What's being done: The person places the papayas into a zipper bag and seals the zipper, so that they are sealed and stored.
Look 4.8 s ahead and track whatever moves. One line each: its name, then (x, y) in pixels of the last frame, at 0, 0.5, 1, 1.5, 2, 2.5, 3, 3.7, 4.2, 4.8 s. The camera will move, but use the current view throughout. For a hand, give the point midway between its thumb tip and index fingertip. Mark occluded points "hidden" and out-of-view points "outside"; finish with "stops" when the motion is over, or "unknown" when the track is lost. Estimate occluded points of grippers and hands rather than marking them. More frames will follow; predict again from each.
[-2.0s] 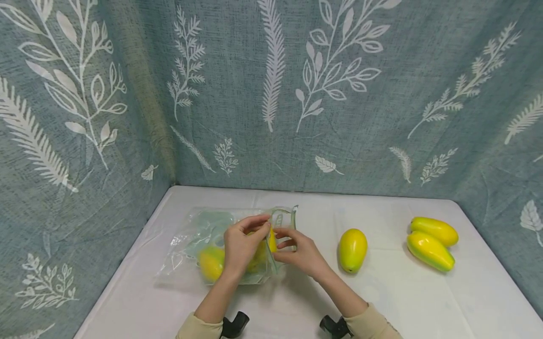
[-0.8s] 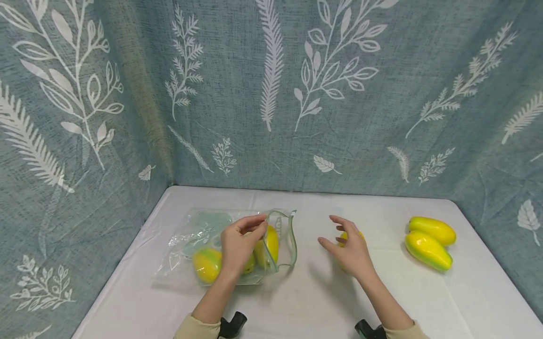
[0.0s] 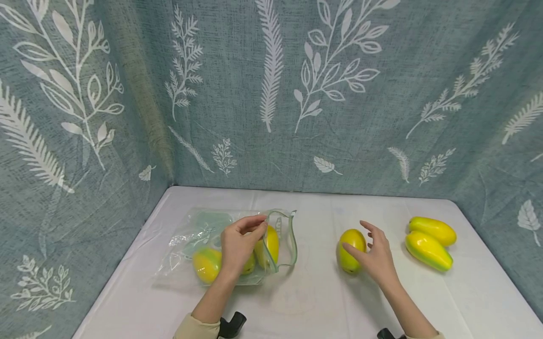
yellow papaya: (351, 250) (351, 250) (350, 248) (351, 248) (335, 244) (303, 240) (281, 242) (275, 241) (268, 248) (266, 246)
right hand: (339, 230) (340, 240) (337, 245) (338, 246) (322, 241) (293, 237) (272, 238) (267, 238) stops

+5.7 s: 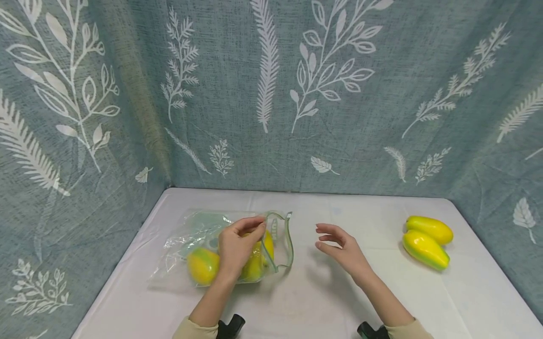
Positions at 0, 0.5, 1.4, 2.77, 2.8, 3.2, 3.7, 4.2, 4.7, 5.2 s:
yellow-green papaya: (425, 250) (425, 250) (425, 250) (423, 247) (423, 247) (424, 246) (417, 243) (389, 236) (351, 234) (311, 236)
right hand: (304, 232) (335, 225) (384, 219) (415, 237) (415, 238) (415, 242) (407, 241) (379, 233) (340, 232) (302, 234)

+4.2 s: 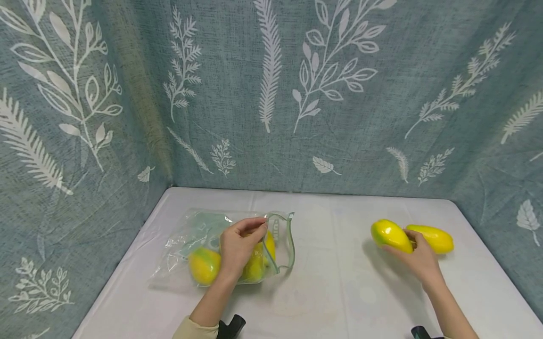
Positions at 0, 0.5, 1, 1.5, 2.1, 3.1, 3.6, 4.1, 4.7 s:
yellow-green papaya: (392, 237) (353, 235) (313, 237) (288, 237) (276, 235) (251, 228) (238, 230) stops
right hand: (381, 234) (342, 232) (304, 234) (278, 234) (271, 233) (260, 232) (258, 233) (278, 228) (316, 222)

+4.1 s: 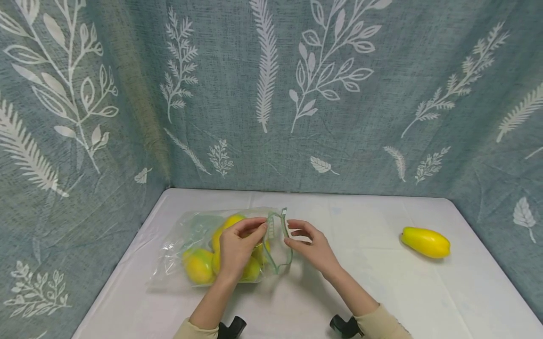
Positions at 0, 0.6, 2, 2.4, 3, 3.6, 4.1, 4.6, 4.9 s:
long yellow papaya: (425, 242) (425, 242) (425, 242) (425, 242) (425, 241) (425, 239) (412, 237) (384, 229) (368, 226)
right hand: (276, 228) (314, 222) (398, 217) (414, 222) (418, 231) (415, 235) (402, 232) (374, 224) (358, 221)

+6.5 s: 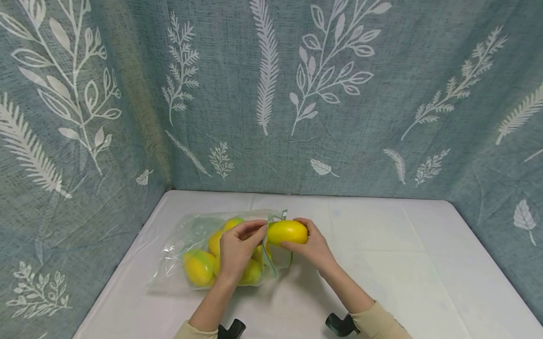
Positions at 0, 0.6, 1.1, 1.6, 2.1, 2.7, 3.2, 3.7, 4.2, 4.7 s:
long yellow papaya: (286, 234) (269, 230) (260, 226) (260, 224) (263, 226) (265, 227) (260, 225) (255, 224) (260, 224) (262, 225)
right hand: (278, 229) (268, 231) (260, 233) (261, 232) (266, 232) (271, 231) (266, 231) (262, 231) (270, 234) (279, 230)

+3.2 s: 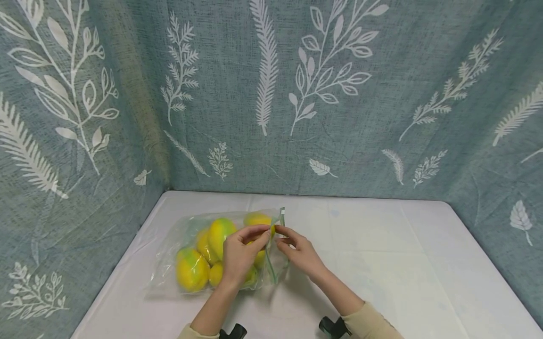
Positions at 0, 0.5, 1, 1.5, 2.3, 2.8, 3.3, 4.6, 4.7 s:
left hand: (260, 228) (259, 228) (260, 228) (260, 229) (262, 231) (265, 235) (269, 239) (269, 201) (269, 201)
right hand: (265, 231) (261, 232) (269, 234) (278, 230) (285, 218) (279, 216) stops

